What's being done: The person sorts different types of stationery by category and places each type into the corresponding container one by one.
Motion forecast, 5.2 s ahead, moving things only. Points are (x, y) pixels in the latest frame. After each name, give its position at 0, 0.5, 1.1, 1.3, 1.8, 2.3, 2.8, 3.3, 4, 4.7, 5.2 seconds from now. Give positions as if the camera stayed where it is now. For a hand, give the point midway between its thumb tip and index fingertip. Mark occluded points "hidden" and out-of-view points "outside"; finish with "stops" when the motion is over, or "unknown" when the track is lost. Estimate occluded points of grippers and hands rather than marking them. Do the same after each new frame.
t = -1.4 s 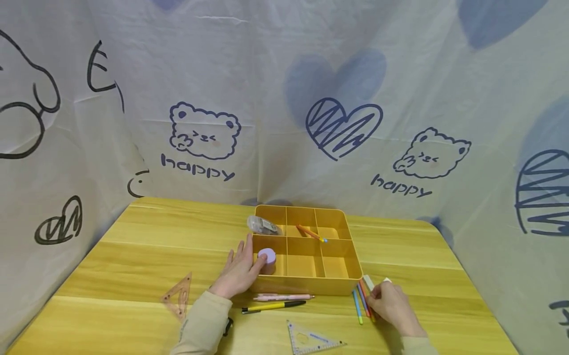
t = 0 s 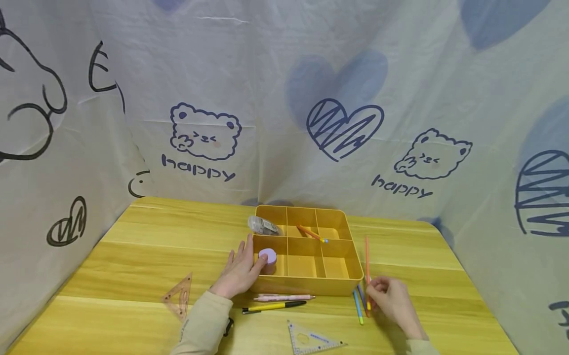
orange pencil with yellow end: (368, 275) (370, 262) (366, 247) (359, 243) (334, 238) (317, 238) (317, 241) (313, 241) (309, 234) stops
right hand: (362, 284) (361, 276) (361, 263) (360, 259) (338, 245) (319, 240) (319, 241) (316, 243) (317, 240) (360, 271) (360, 291)

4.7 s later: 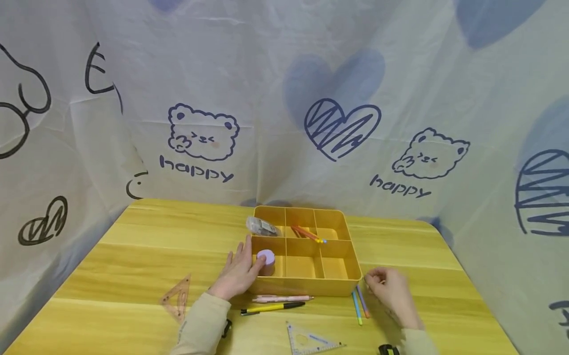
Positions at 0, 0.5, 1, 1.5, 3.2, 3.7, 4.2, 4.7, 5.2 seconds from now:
purple pencil with orange end: (363, 301) (363, 301) (363, 300) (363, 300) (370, 262) (371, 249) (374, 245) (364, 243) (333, 239)
right hand: (359, 271) (358, 291) (359, 296) (358, 296) (361, 269) (366, 257) (371, 253) (362, 247) (334, 241)

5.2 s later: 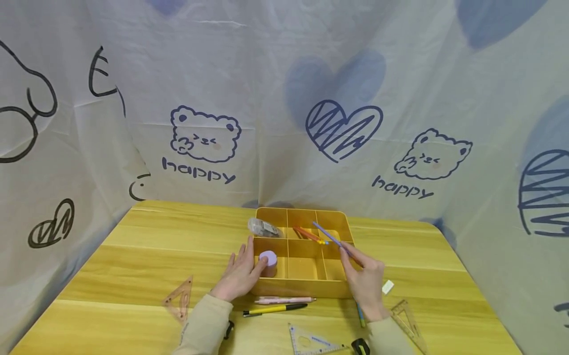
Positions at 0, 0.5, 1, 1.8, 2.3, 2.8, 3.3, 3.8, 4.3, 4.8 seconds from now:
purple pencil with orange end: (335, 241) (315, 237) (308, 236) stops
right hand: (337, 242) (316, 238) (306, 235) (302, 235) (352, 239) (361, 274) (358, 281) (355, 289) stops

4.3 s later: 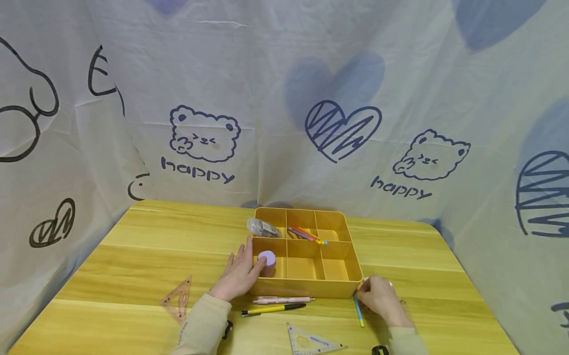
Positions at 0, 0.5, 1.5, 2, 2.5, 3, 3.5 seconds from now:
light blue pencil with green end: (359, 310) (360, 311) (361, 287) (365, 276) (377, 261) (380, 248) (377, 249)
right hand: (352, 290) (353, 292) (355, 287) (358, 277) (366, 259) (376, 252) (374, 249)

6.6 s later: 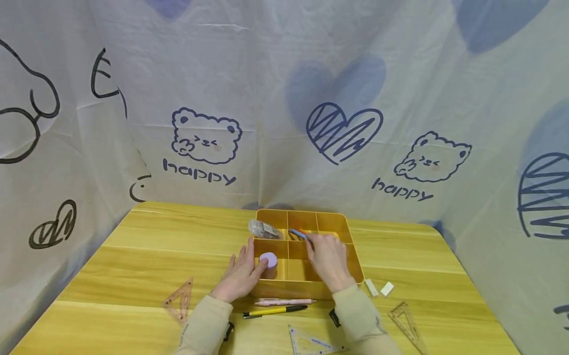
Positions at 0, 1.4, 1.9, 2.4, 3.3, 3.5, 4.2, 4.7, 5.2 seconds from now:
yellow and black pen: (276, 311) (276, 311) (276, 311) (276, 311) (277, 308) (277, 309) (275, 308) (275, 306) (277, 293)
right hand: (303, 238) (333, 238) (349, 248) stops

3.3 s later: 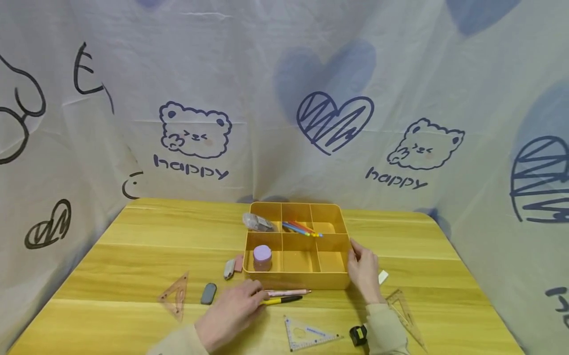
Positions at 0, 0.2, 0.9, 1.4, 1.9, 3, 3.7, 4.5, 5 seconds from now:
yellow and black pen: (271, 301) (271, 301) (270, 301) (270, 299) (270, 286) (277, 262) (282, 263) (291, 266) (295, 265)
left hand: (267, 295) (262, 299) (256, 295) (254, 296) (257, 287) (277, 262) (285, 262) (285, 264) (286, 274)

